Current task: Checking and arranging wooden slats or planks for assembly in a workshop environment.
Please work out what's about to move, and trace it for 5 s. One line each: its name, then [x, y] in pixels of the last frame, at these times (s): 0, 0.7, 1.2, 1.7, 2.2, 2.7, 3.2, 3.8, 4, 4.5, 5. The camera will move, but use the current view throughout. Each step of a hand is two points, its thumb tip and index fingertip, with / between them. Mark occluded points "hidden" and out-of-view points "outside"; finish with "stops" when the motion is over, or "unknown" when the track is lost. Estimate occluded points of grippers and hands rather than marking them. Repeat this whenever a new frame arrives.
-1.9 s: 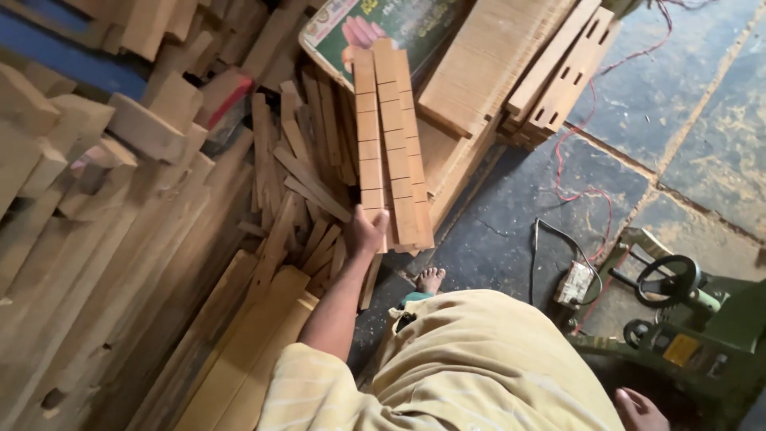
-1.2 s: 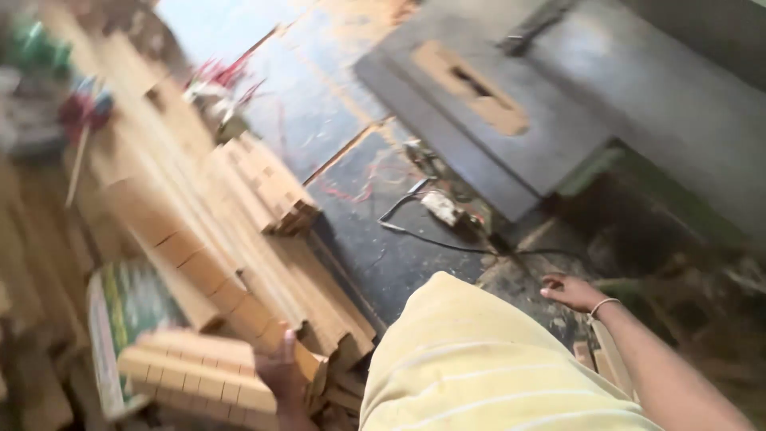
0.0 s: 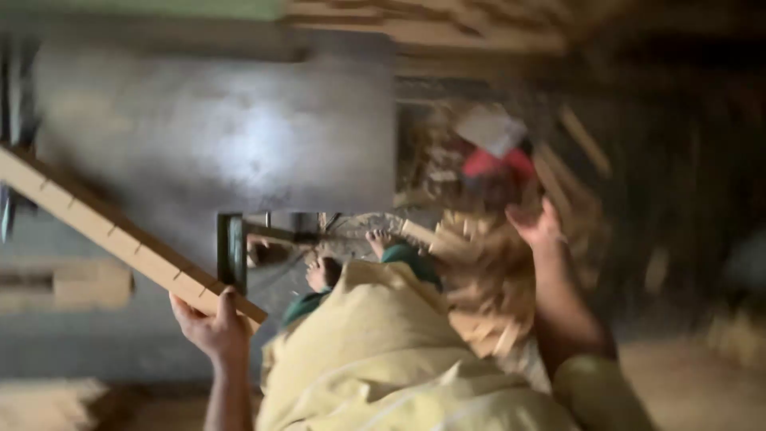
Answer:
notched wooden slat: [126, 239] [113, 293] [107, 347] [85, 341] [85, 341] [85, 341] [85, 341] [85, 341] [92, 334] outside [24, 410]
red and black circular saw: [494, 153] [361, 178] [199, 209] [77, 293] [24, 354] [37, 345] [42, 368] [98, 323] [108, 319] outside [24, 387]
left hand: [234, 291]/[189, 279] [214, 313]/[169, 328] [90, 362]/[89, 337] [37, 377]/[58, 302] [85, 346]/[70, 285] [144, 336]/[116, 302] [148, 344]/[122, 334] [187, 336]/[166, 349] [217, 326]/[172, 342] [125, 380]/[126, 385] [62, 343]/[47, 410]

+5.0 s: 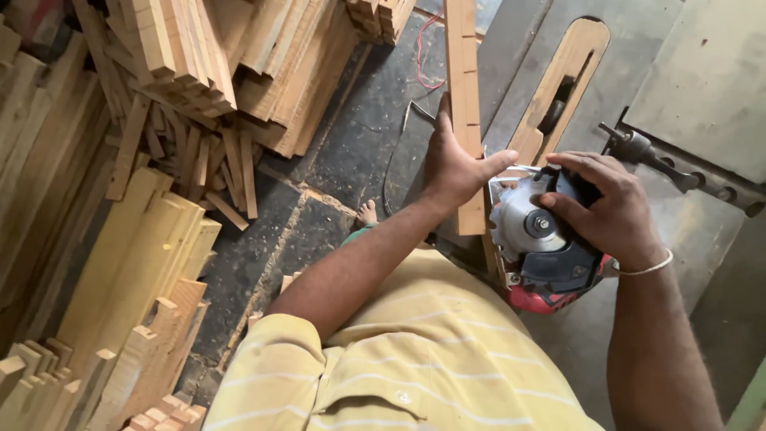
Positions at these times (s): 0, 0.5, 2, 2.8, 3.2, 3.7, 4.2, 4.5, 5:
notched wooden slat: [463, 84] [459, 100] [471, 112] stops
left hand: [513, 155]/[444, 89] [490, 149]/[440, 92] [498, 155]/[445, 96] [498, 156]/[444, 99] [497, 158]/[446, 100] [503, 160]/[447, 102] [496, 163]/[446, 104] stops
right hand: [540, 203]/[552, 159] [538, 198]/[548, 160] [536, 191]/[548, 154] [544, 184]/[530, 156] [543, 184]/[524, 158] [556, 175]/[530, 143] [568, 149]/[558, 157] [621, 151]/[576, 173] [593, 204]/[571, 175]

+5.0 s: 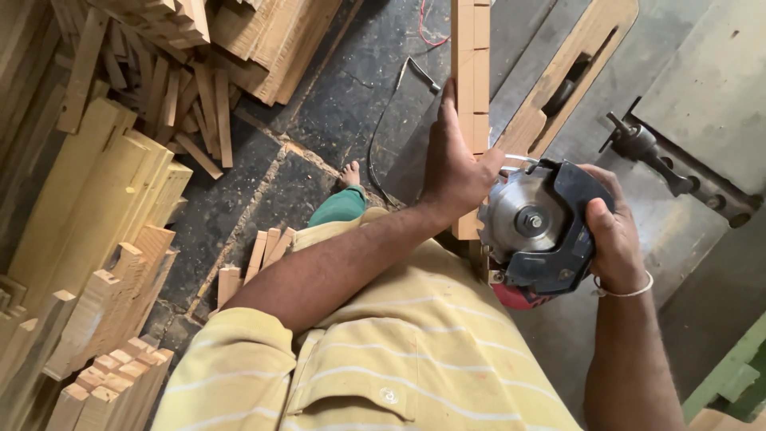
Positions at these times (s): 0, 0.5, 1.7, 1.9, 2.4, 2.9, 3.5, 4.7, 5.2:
notched wooden slat: [472, 86] [468, 89] [484, 74] [484, 53] [427, 19] [423, 34] outside outside outside
red and black circular saw: [546, 232] [546, 230] [548, 223] [542, 216] [535, 216] [517, 218] [526, 214] [590, 135] [605, 170]
left hand: [495, 147]/[447, 76] [493, 144]/[447, 76] [481, 122]/[462, 89] [481, 120]/[464, 85] [395, 109]/[413, 59] [362, 110]/[380, 65] [366, 74]/[374, 31] [468, 57]/outside unknown
right hand: [595, 205]/[574, 170] [594, 198]/[567, 167] [598, 197]/[574, 169] [598, 194]/[578, 167] [599, 191]/[574, 166] [610, 208]/[601, 175] [541, 246]/[534, 239] [566, 211]/[531, 184] [690, 299]/[742, 339]

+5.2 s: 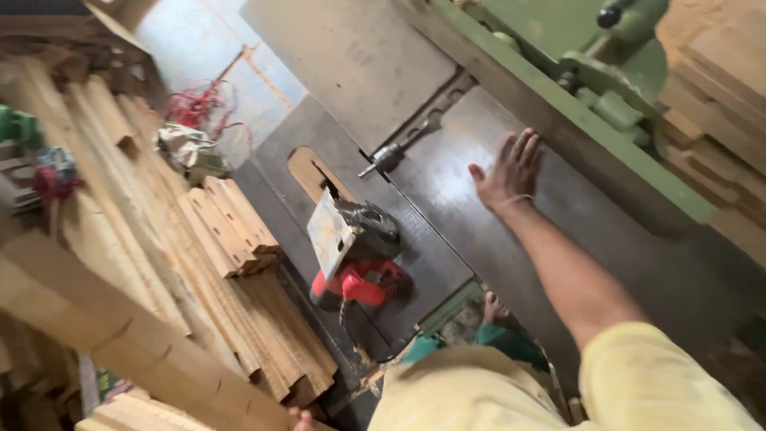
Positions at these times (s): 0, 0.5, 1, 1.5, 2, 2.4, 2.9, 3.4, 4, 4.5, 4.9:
notched wooden slat: [186, 250] [245, 212] [553, 254] [563, 209] [561, 205] [565, 172] hidden hidden hidden hidden hidden
right hand: [467, 164]/[505, 128] [569, 220]/[601, 193] [659, 328]/[740, 298] [662, 315]/[716, 307] [662, 309]/[715, 303] [650, 268]/[719, 250] unknown

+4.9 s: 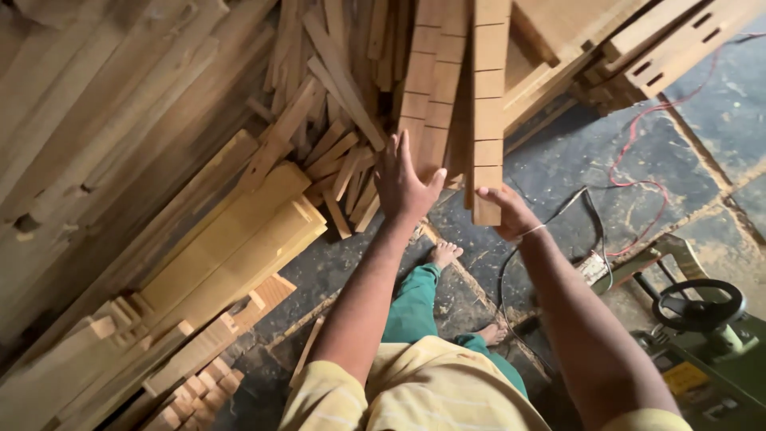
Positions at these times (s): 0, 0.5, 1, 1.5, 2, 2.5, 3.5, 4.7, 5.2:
notched wooden slat: [490, 84] [540, 314] outside outside outside outside stops
pair of notched wooden slats: [432, 72] [457, 227] [600, 339] outside outside outside outside hidden hidden
left hand: [443, 177]/[406, 132] [486, 239]/[497, 235] outside outside outside outside outside outside [484, 224]/[440, 169]
right hand: [481, 189]/[470, 180] [549, 398]/[544, 342] outside outside outside outside outside unknown

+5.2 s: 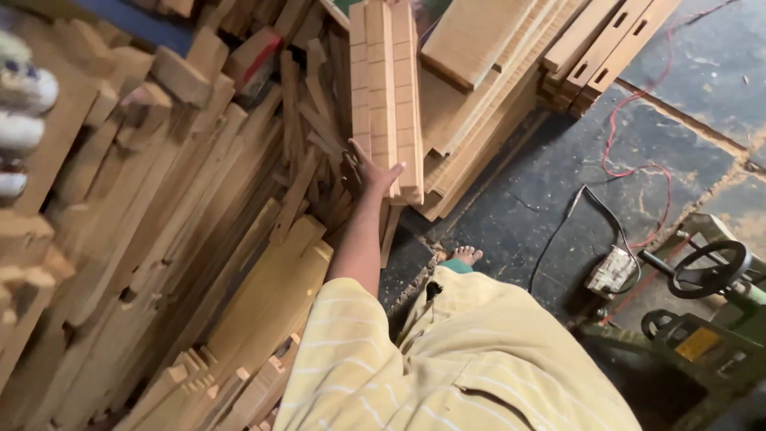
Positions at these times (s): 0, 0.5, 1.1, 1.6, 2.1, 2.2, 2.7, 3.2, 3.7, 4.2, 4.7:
pair of notched wooden slats: [371, 96] [349, 104] [666, 56] outside outside outside outside outside outside outside outside
left hand: [402, 165]/[350, 140] [381, 166]/[339, 145] [483, 224]/[457, 169] outside outside outside outside outside outside outside outside

